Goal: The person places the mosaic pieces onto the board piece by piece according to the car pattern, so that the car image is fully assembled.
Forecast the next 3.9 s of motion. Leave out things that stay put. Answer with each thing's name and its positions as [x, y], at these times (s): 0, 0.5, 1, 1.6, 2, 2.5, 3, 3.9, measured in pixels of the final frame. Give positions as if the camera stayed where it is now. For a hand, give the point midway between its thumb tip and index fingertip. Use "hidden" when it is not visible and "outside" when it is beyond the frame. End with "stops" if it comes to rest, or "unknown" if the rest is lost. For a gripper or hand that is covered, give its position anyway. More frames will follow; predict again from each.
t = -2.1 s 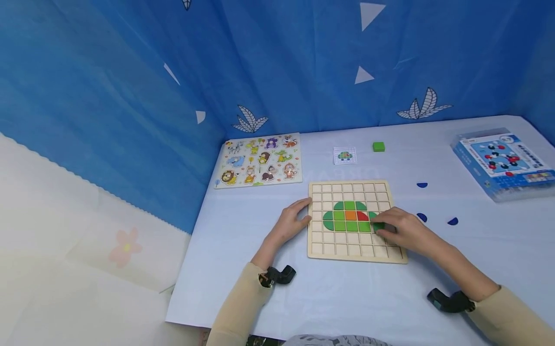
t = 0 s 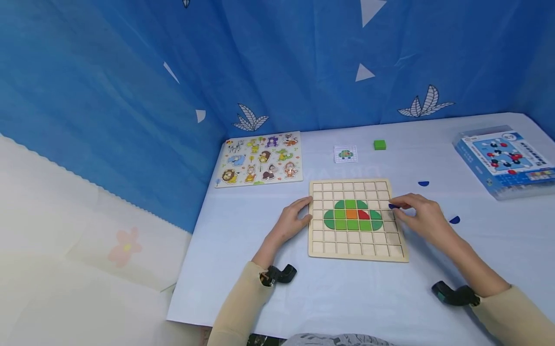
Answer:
blue semicircle piece: [393, 206] [339, 235] stops
blue semicircle piece: [423, 215] [423, 215] [423, 215] [423, 215] [423, 215] [423, 215] [422, 213] [376, 210]
right hand: [392, 210] [340, 237] [339, 239] [338, 242] [372, 218] [427, 210] [426, 216] [379, 211]

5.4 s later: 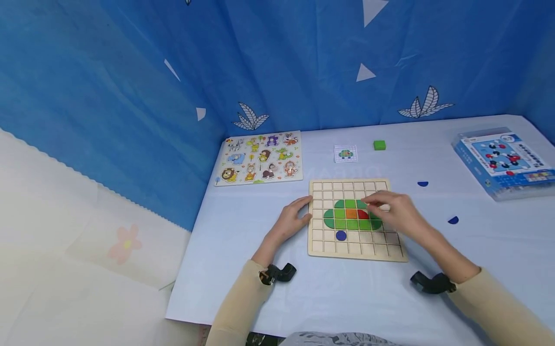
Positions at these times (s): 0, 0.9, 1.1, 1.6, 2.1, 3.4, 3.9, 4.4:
blue semicircle piece: [423, 184] [422, 183] [419, 183] [388, 195] [366, 234] [365, 238] [366, 244] [366, 244]
right hand: [368, 206] [427, 182] [425, 183] [393, 197] [367, 237] [372, 235] [464, 211] [457, 228]

